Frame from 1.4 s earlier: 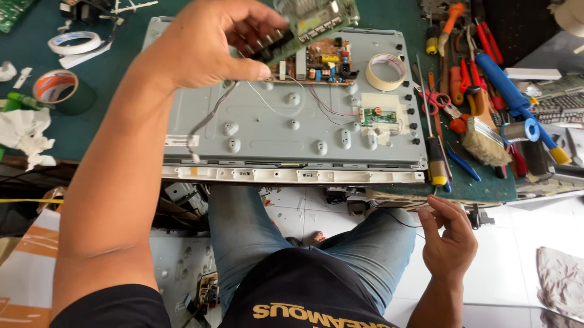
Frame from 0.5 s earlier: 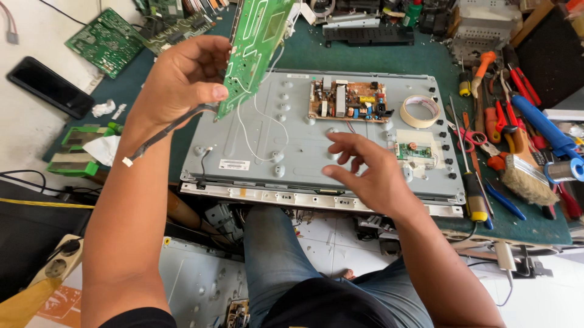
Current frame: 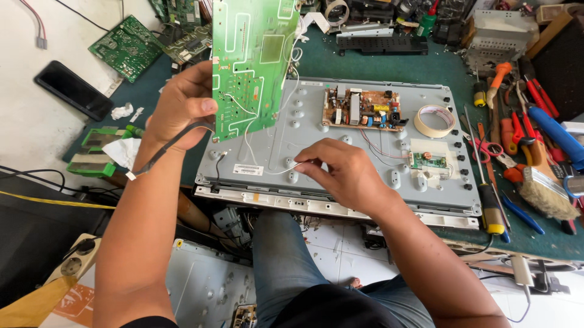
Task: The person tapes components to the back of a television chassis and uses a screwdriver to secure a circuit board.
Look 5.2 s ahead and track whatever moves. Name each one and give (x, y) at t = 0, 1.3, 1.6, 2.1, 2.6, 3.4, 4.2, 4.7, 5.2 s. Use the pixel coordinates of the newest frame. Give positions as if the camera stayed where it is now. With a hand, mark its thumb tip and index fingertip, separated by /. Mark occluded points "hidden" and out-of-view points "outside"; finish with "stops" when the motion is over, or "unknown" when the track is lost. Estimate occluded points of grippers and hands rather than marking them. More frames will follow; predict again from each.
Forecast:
green main circuit board with wires: (253, 64) (278, 105) (263, 93) (263, 127) (264, 138) stops
left hand: (218, 114)/(227, 74) (247, 141)/(260, 112) (240, 126)/(255, 107) (243, 154)/(262, 140) (243, 166)/(257, 148) (240, 163)/(259, 147) (212, 159)/(218, 147) (224, 157)/(223, 146) (227, 166)/(219, 141)
right hand: (300, 170)/(299, 165) (303, 136)/(319, 137) (294, 144)/(308, 129) (342, 157)/(342, 147) (351, 178)/(350, 162) (337, 181)/(334, 174) (310, 157)/(314, 159) (361, 160)/(360, 162) (310, 170)/(306, 159)

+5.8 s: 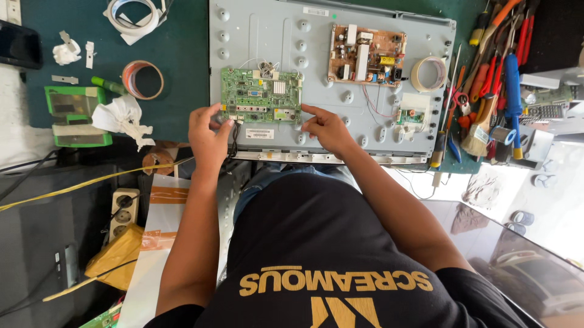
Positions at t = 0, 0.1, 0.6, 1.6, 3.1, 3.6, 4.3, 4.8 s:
long screwdriver with yellow and black handle: (445, 120) (445, 120) (445, 120) (445, 120) (445, 120) (446, 119) (506, 134) (431, 190)
left hand: (228, 127)/(218, 112) (227, 126)/(218, 111) (213, 121)/(217, 108) (309, 158)/(311, 158) (324, 144)/(330, 141) (343, 174)/(346, 168) (356, 178)/(356, 177) (371, 164)/(372, 164)
right hand: (308, 134)/(304, 116) (309, 136)/(303, 118) (309, 139)/(301, 119) (325, 169)/(326, 160) (433, 192)/(431, 192) (437, 166)/(437, 157) (495, 196)/(490, 181) (467, 218)/(464, 202)

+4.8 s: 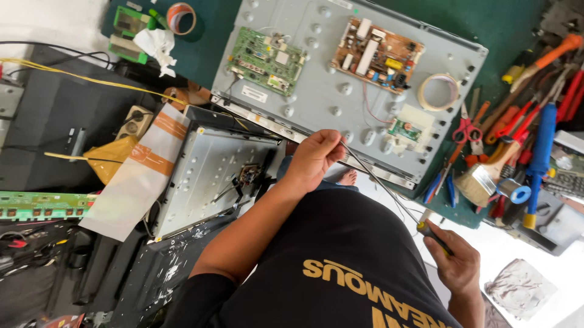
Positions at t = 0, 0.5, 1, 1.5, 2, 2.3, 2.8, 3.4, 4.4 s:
long screwdriver with yellow and black handle: (401, 205) (348, 171) (342, 106) (348, 96) (350, 95) (357, 103) (370, 115) (366, 109) (270, 61)
left hand: (336, 141)/(340, 144) (288, 119)/(291, 120) (275, 99)/(282, 109) (214, 88)/(219, 89) (243, 97)/(239, 96) (234, 96)/(231, 109) (234, 99)/(237, 102) (238, 80)/(238, 79) (279, 110)/(291, 90)
right hand: (428, 246)/(432, 229) (394, 219)/(403, 203) (356, 131)/(360, 127) (370, 111)/(372, 112) (370, 109)/(374, 109) (376, 118)/(380, 117) (391, 128)/(393, 128) (382, 122)/(380, 124) (284, 83)/(296, 84)

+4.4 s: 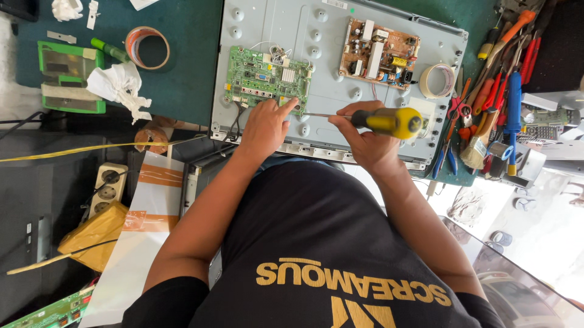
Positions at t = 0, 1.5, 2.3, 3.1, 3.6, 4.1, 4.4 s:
long screwdriver with yellow and black handle: (356, 118) (349, 105) (355, 117) (372, 153) (360, 148) (434, 84) (420, 73)
left hand: (286, 129)/(297, 107) (284, 137)/(281, 109) (227, 125)/(231, 124) (246, 126)/(256, 132) (241, 124)/(254, 131) (241, 49)/(250, 41) (246, 52)/(265, 48)
right hand: (335, 121)/(349, 120) (337, 121)/(340, 95) (346, 129)/(357, 109) (396, 169)/(404, 152) (346, 161)/(360, 147) (418, 83)/(434, 85) (402, 70)/(416, 71)

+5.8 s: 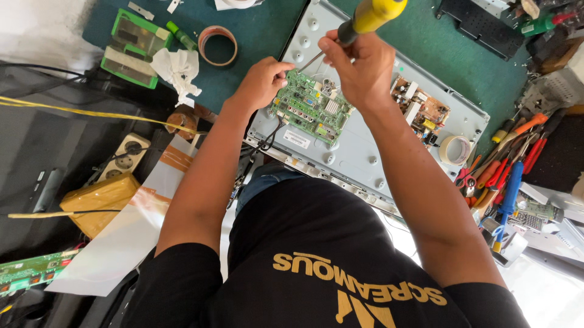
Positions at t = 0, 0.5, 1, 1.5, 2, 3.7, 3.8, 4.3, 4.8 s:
long screwdriver with yellow and black handle: (342, 36) (345, 35) (336, 37) (341, 31) (339, 33) (433, 241) (431, 240) (443, 252) (462, 257)
left hand: (286, 82)/(299, 67) (286, 83)/(297, 67) (303, 78)/(307, 58) (316, 66)/(321, 59) (315, 65)/(316, 66) outside outside outside outside
right hand: (325, 47)/(332, 49) (326, 49)/(327, 42) (321, 50)/(326, 48) (326, 48)/(337, 33) (322, 45)/(345, 42) (412, 261)/(414, 258) (413, 259)/(415, 256) (420, 272)/(423, 267) (428, 272)/(423, 264)

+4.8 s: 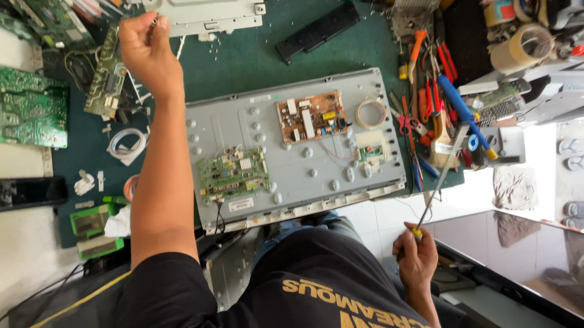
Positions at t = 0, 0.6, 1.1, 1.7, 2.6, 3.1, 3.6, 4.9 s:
long screwdriver with yellow and black handle: (431, 202) (442, 182) (475, 177) (475, 189) (403, 200) (396, 216) (397, 211) (329, 31)
silver metal bracket: (210, 15) (257, 173) (309, 197) (294, 172) (241, 64) stops
white flat ribbon cable: outside outside outside outside outside outside (219, 2) (141, 139)
left hand: (160, 24)/(155, 23) (221, 196)/(214, 198) (280, 216)/(276, 217) (265, 189)/(259, 189) (218, 66)/(212, 63) (206, 59)/(200, 67) (191, 9)/(180, 14) (108, 145)/(100, 146)
right hand: (411, 236)/(407, 230) (429, 220)/(423, 216) (465, 216)/(459, 212) (461, 226)/(455, 222) (397, 239)/(395, 232) (387, 245)/(393, 239) (384, 244)/(393, 236) (339, 57)/(347, 47)

